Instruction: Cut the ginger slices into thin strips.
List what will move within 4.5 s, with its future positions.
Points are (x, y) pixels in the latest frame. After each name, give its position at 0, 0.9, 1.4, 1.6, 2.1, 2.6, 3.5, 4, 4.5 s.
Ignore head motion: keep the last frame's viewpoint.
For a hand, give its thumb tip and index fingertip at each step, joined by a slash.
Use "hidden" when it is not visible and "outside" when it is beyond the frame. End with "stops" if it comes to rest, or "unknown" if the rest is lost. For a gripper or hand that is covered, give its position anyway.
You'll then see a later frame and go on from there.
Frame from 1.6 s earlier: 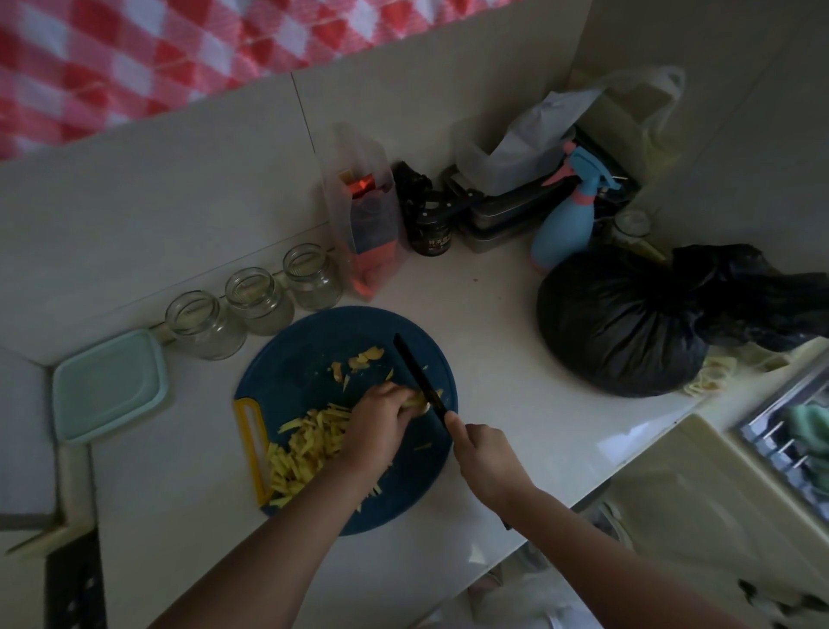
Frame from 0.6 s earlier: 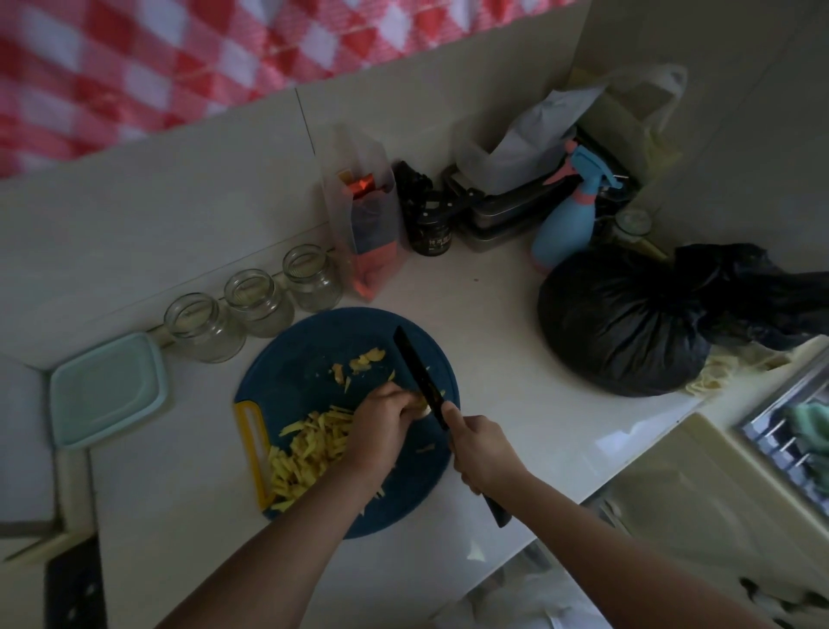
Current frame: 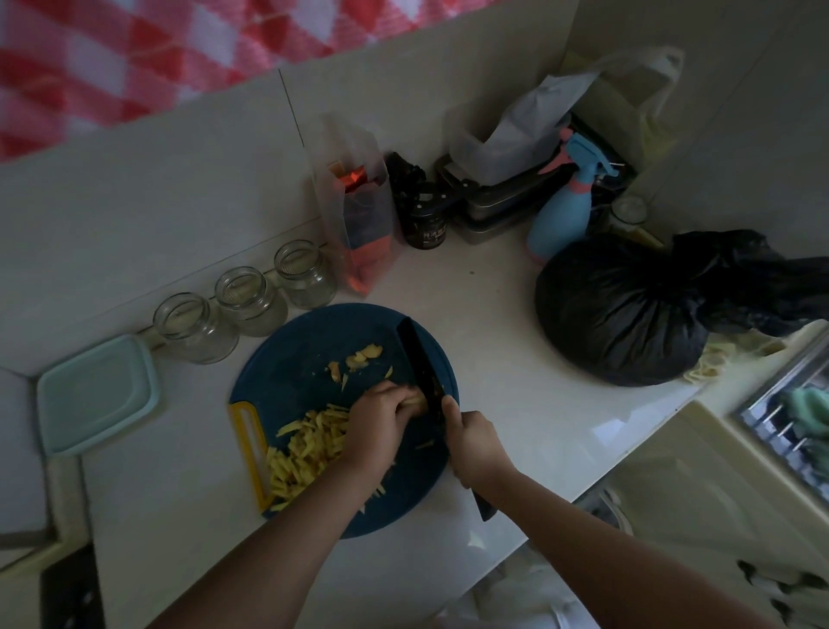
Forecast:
left hand: (414, 404)/(417, 388) (415, 405)/(419, 393) (415, 407)/(419, 393) (413, 406)/(415, 399) (410, 403)/(412, 399) (415, 407)/(410, 406) (409, 405)/(411, 400) (410, 406)/(407, 407) (410, 403)/(410, 401)
right hand: (442, 394)/(441, 441) (439, 402)/(442, 449) (448, 398)/(447, 444) (447, 400)/(448, 447) (429, 405)/(430, 456) (445, 397)/(448, 445) (430, 398)/(430, 446) (442, 404)/(445, 451) (427, 405)/(428, 455)

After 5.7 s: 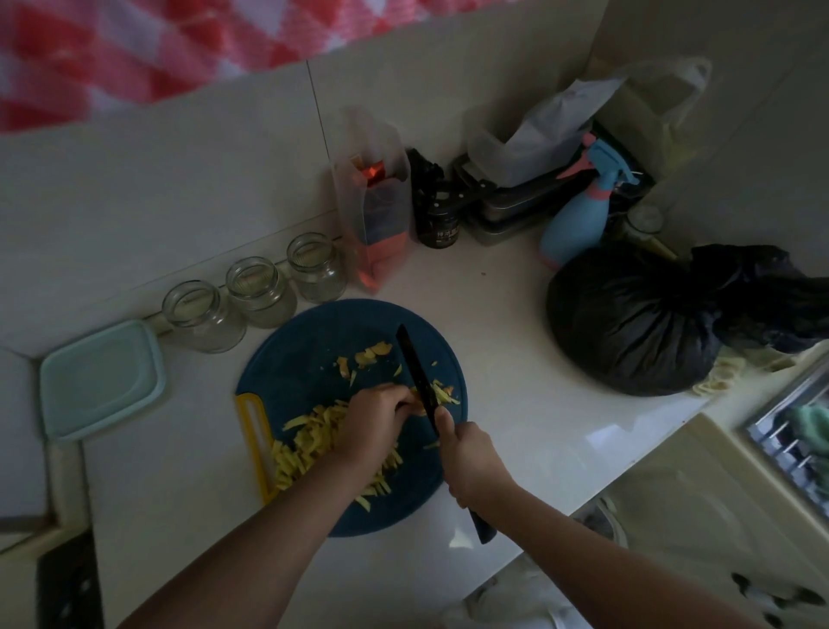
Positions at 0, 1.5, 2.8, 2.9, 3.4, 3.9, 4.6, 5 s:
black kitchen knife: (440, 423) (434, 421) (435, 429) (433, 427) (427, 412) (473, 387) (483, 385) (492, 383)
stack of ginger slices: (420, 401) (436, 396) (434, 396) (434, 395) (437, 394) (437, 405) (425, 444) hidden
left hand: (415, 406)/(419, 403) (410, 403)/(413, 398) (408, 401)/(410, 403) (406, 399)/(409, 401) (407, 395)/(414, 390) (397, 382)/(396, 367) (429, 426)/(424, 420) (452, 399)/(449, 355)
right hand: (438, 404)/(436, 453) (435, 401)/(426, 450) (435, 410)/(432, 459) (432, 408)/(429, 458) (431, 394)/(421, 440) (473, 362)/(476, 413) (479, 361)/(491, 412) (489, 359)/(499, 410)

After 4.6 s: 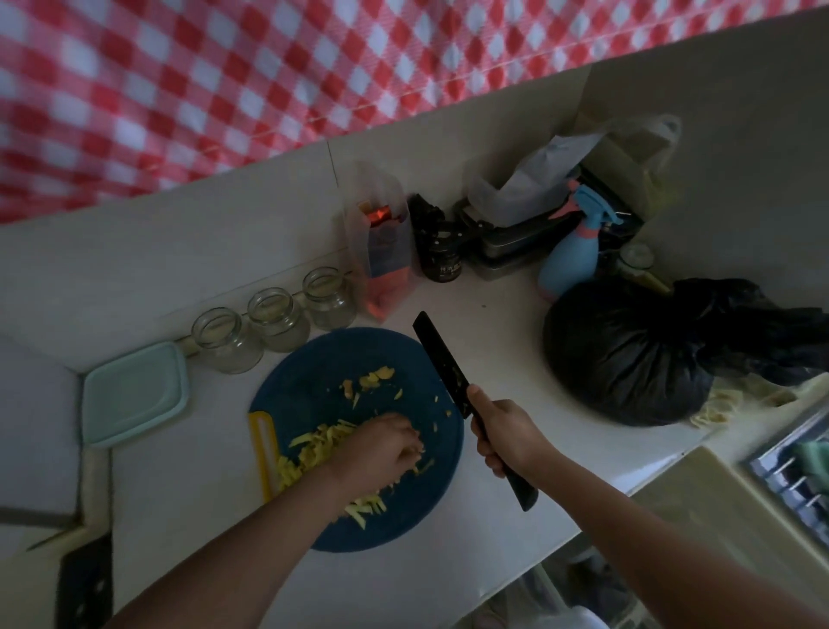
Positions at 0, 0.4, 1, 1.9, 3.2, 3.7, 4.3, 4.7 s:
black kitchen knife: (471, 406) (480, 404) (466, 412) (468, 438) (465, 415) (454, 434) stops
small ginger slice: (347, 388) (347, 388) (347, 388) (347, 388) hidden (425, 407) stops
left hand: (424, 447)/(420, 442) (447, 422)/(446, 380) (402, 457)/(408, 429) (387, 481)/(364, 423) (429, 406)/(423, 396) (419, 420)/(420, 410) (423, 410)/(420, 408) (428, 405)/(427, 400)
right hand: (468, 383)/(479, 431) (477, 381)/(486, 430) (458, 397)/(475, 444) (455, 452)/(485, 438) (461, 399)/(462, 445) (452, 418)/(452, 467) stops

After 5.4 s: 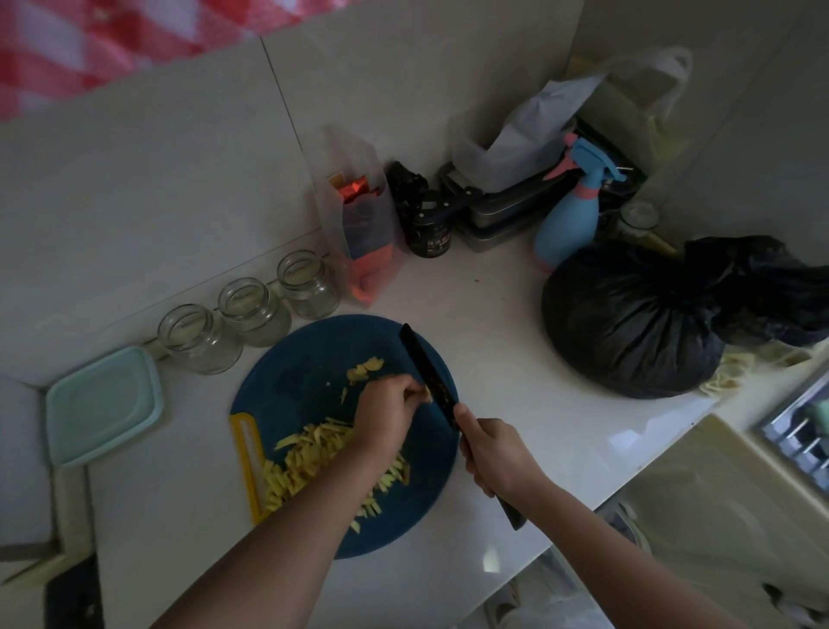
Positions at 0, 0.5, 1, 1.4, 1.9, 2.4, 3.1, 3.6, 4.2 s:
black kitchen knife: (457, 419) (454, 427) (441, 409) (463, 432) (451, 429) stops
left hand: (426, 393)/(424, 392) (426, 391)/(423, 394) (419, 389)/(421, 392) (423, 394)/(419, 393) (416, 391)/(414, 393) (413, 390)/(411, 397) (419, 390)/(414, 398) (417, 399)/(409, 404) (412, 404)/(407, 407)
right hand: (456, 403)/(459, 450) (452, 408)/(454, 455) (440, 394)/(436, 439) (466, 415)/(464, 461) (449, 417)/(456, 465) (446, 416)/(452, 467) (442, 414)/(445, 464) (443, 413)/(456, 461) (443, 416)/(455, 467)

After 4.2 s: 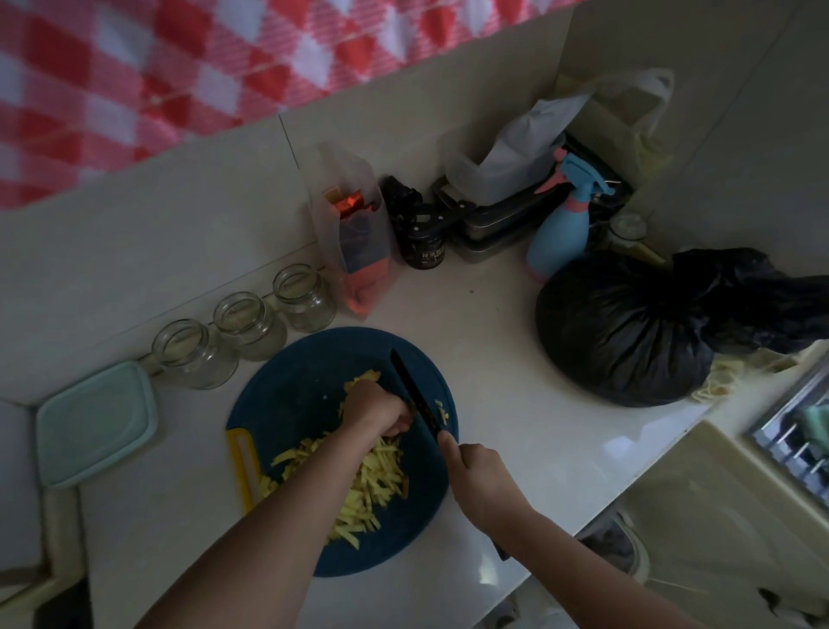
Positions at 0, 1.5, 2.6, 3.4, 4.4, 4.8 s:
black kitchen knife: (443, 440) (487, 410) (447, 403) stops
bunch of loose ginger slices: (364, 377) (364, 377) (362, 381) (352, 386) (370, 390) (381, 400)
left hand: (410, 417)/(404, 420) (418, 447)/(435, 417) (346, 383)/(348, 369) (343, 380)/(343, 375) (371, 398)/(364, 391) (389, 382)/(370, 378)
right hand: (441, 428)/(454, 480) (482, 388)/(490, 437) (442, 389)/(449, 434) (436, 388)/(439, 428) stops

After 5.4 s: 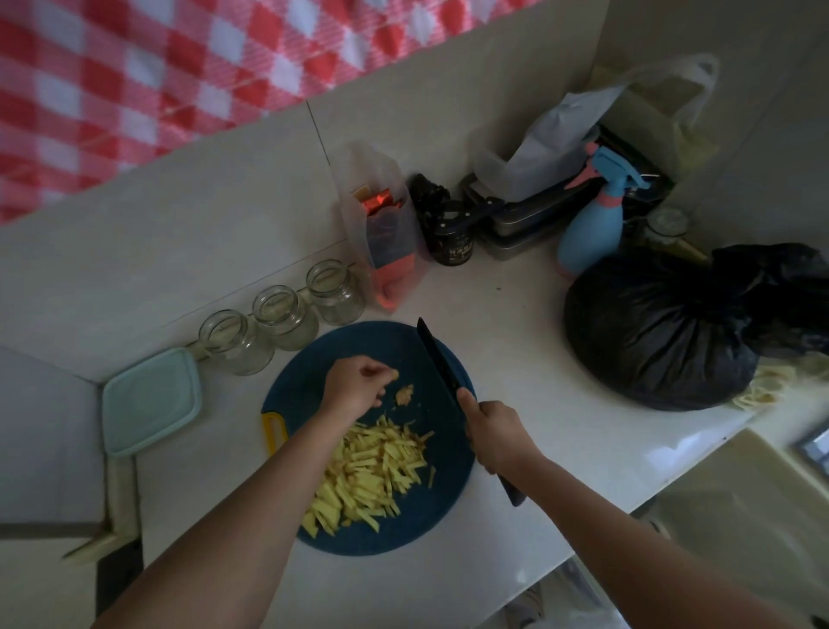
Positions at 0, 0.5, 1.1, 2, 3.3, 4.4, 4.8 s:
black kitchen knife: (465, 401) (440, 424) (452, 407) (441, 397) (450, 401) (447, 418) (448, 415)
bunch of loose ginger slices: (404, 394) (407, 393) (419, 393) hidden (419, 394) stops
left hand: (390, 374)/(389, 375) (408, 393)/(402, 392) (421, 397)/(417, 401) (417, 393)/(417, 396) (415, 394)/(411, 395) (412, 399)/(413, 406) (408, 400)/(411, 406)
right hand: (459, 386)/(463, 431) (435, 410)/(442, 456) (447, 393)/(466, 436) (441, 385)/(458, 427) (444, 389)/(461, 432) (443, 411)/(470, 456) (443, 409)/(468, 451)

